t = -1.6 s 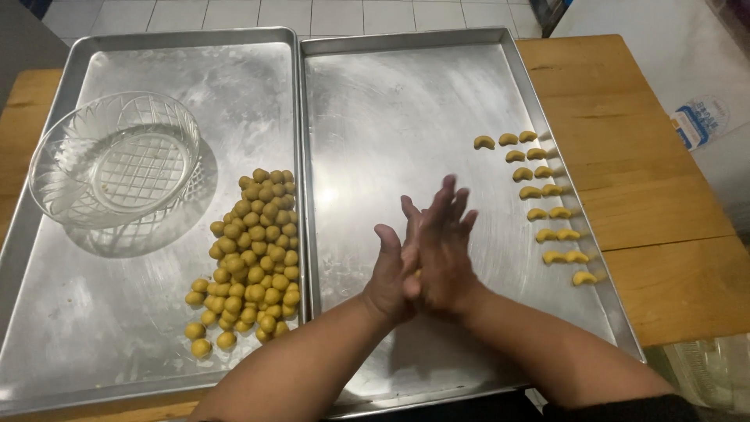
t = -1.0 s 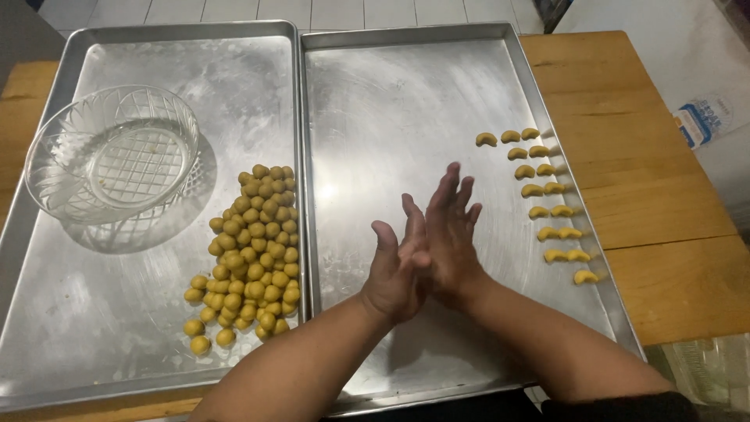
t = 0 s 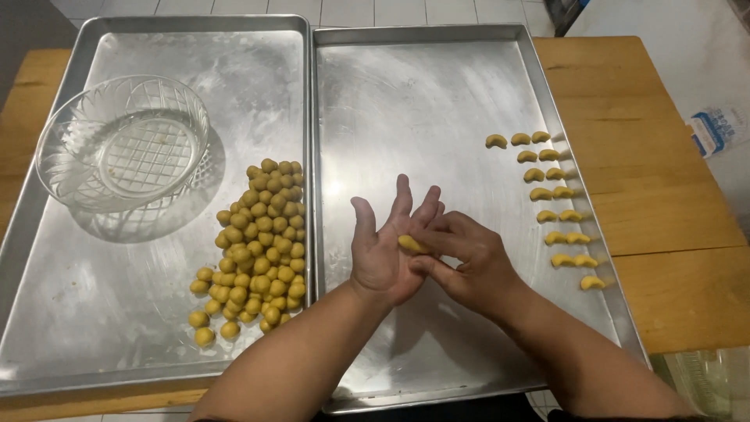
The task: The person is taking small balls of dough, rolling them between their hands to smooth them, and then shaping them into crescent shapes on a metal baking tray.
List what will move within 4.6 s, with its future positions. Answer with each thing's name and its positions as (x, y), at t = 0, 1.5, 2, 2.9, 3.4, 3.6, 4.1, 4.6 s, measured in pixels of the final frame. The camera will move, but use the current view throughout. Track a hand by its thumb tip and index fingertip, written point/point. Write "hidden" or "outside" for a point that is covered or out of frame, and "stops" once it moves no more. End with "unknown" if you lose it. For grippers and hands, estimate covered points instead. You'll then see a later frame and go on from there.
yellow dough piece: (411, 244) (498, 151) stops
left hand: (343, 201)/(401, 178) (458, 232)/(452, 211) (465, 243)/(455, 213) (435, 214)/(426, 199) (241, 247)/(249, 219) (202, 263)/(204, 236) (181, 270)/(172, 244) (231, 235)/(299, 236)
right hand: (409, 261)/(407, 235) (494, 153)/(499, 145) (487, 157)/(493, 149) (511, 152)/(516, 137) (336, 225)/(325, 207) (287, 237)/(273, 221) (257, 253)/(247, 244) (320, 282)/(289, 213)

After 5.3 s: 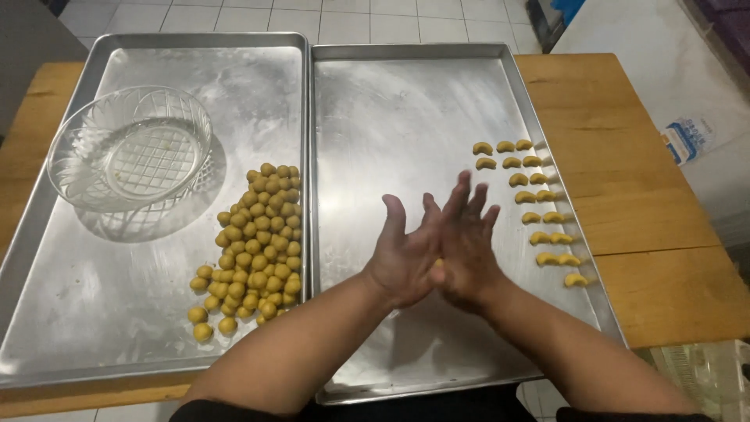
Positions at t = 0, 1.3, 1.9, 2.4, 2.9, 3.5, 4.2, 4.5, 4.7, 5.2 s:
yellow dough piece: (439, 264) hidden (423, 257) (431, 262) (460, 224) (491, 183) stops
left hand: (353, 281)/(413, 195) (394, 211)/(437, 208) (365, 213)/(431, 200) (414, 210)/(429, 200) (407, 219)/(420, 213) (465, 249)/(462, 231) (462, 245)/(464, 231) (462, 245)/(464, 231) (461, 243)/(463, 230) (437, 227)/(434, 216)
right hand: (419, 271)/(431, 195) (414, 332)/(432, 224) (433, 270)/(436, 236) (429, 269)/(426, 252) (460, 227)/(460, 216) (487, 182)/(494, 175) (499, 179)/(504, 168) (517, 174)/(514, 163) (494, 188)/(497, 176) (489, 193)/(491, 176)

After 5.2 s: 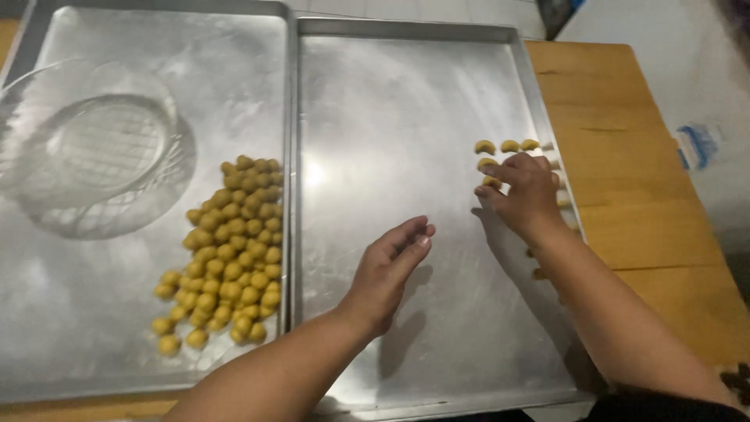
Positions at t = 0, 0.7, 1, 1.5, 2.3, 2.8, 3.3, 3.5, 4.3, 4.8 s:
yellow dough piece: hidden hidden hidden (249, 312) (336, 297) (390, 287) (388, 278) (386, 275) (383, 264) (390, 264)
left hand: (424, 238)/(422, 220) (106, 284)/(117, 249) (84, 290)/(100, 257) (212, 248)/(285, 229) (330, 218)/(402, 202) (354, 304)/(428, 196) (346, 219)/(412, 201) (342, 235)/(405, 210) (314, 216)/(381, 200) (364, 220)/(379, 193)
right hand: (482, 191)/(485, 172) (264, 282)/(246, 267) (244, 301)/(229, 287) (248, 355)/(232, 303) (377, 279)/(422, 185) (367, 303)/(414, 202) (372, 342)/(395, 224) (393, 286)/(438, 186) (380, 277)/(378, 256) (391, 265)/(389, 255)

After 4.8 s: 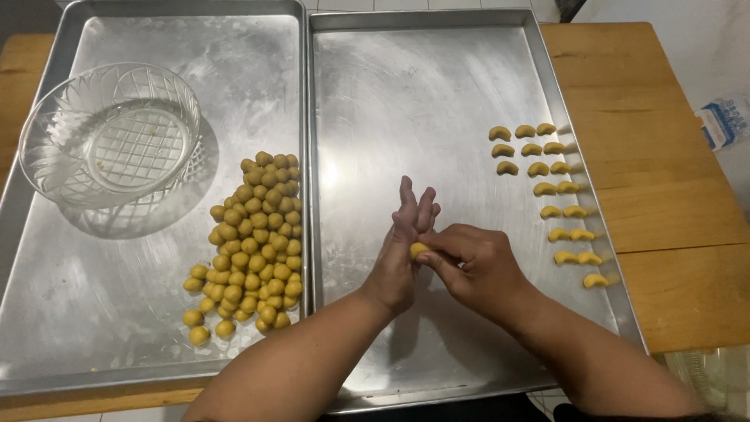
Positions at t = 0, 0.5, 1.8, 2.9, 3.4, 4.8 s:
yellow dough piece: (418, 250) (440, 226) (507, 188) stops
left hand: (393, 207)/(404, 182) (382, 206)/(410, 190) (461, 243)/(459, 217) (215, 279)/(202, 243) (149, 295)/(148, 265) (360, 202)/(417, 193)
right hand: (419, 251)/(416, 241) (441, 224)/(440, 214) (505, 189)/(509, 181) (336, 266)/(334, 241) (245, 295)/(223, 280) (397, 228)/(441, 151)

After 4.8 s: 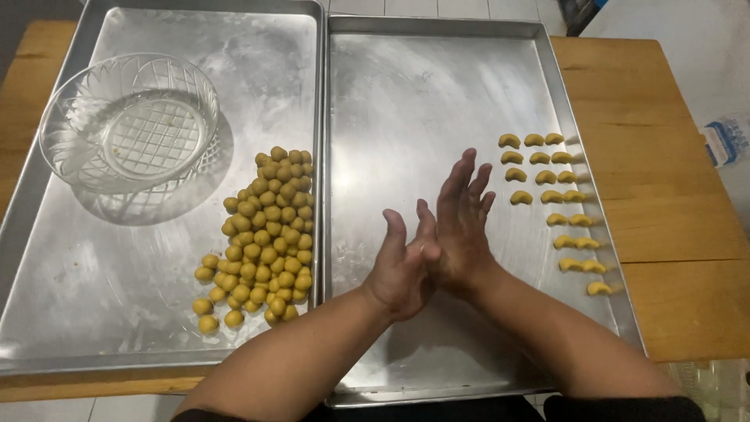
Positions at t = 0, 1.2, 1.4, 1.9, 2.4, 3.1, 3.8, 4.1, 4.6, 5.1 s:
yellow dough piece: hidden hidden hidden (418, 259) (431, 270) (480, 244) (523, 216) (523, 217) (522, 220) (529, 225)
left hand: (377, 212)/(432, 204) (395, 236)/(432, 190) (378, 219)/(447, 195) (349, 215)/(407, 194) (416, 217)/(417, 192) (421, 235)/(431, 205) (498, 274)/(479, 237) (489, 272)/(472, 238) (488, 273)/(470, 239) (404, 252)/(407, 214)
right hand: (412, 239)/(458, 163) (416, 292)/(459, 187) (416, 301)/(444, 198) (419, 283)/(422, 243) (432, 275)/(425, 261) (478, 250)/(479, 231) (522, 219)/(527, 209) (521, 220)/(528, 208) (522, 226)/(525, 214) (523, 222)/(525, 208)

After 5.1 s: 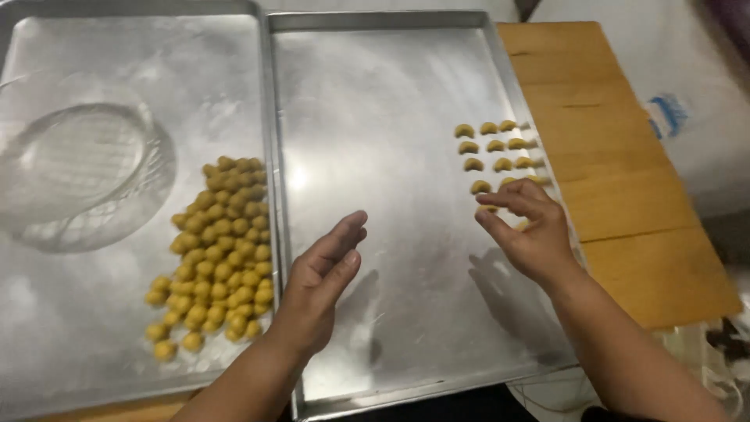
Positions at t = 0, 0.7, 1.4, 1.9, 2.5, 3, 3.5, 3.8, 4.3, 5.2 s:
yellow dough piece: (164, 351) hidden hidden (249, 323) hidden hidden hidden hidden hidden (392, 250)
left hand: (357, 256)/(360, 216) (58, 328)/(49, 284) (6, 360)/(8, 316) (152, 282)/(241, 240) (375, 259)/(468, 180) (354, 208)/(438, 183) (373, 210)/(440, 181) (367, 217)/(437, 192) (363, 262)/(430, 195) (326, 208)/(389, 184)
right hand: (480, 212)/(480, 198) (222, 321)/(202, 307) (147, 368)/(148, 367) (214, 367)/(203, 326) (367, 383)/(371, 242) (402, 272)/(425, 189) (385, 311)/(422, 207) (405, 265)/(447, 171) (402, 293)/(433, 194) (395, 265)/(396, 244)

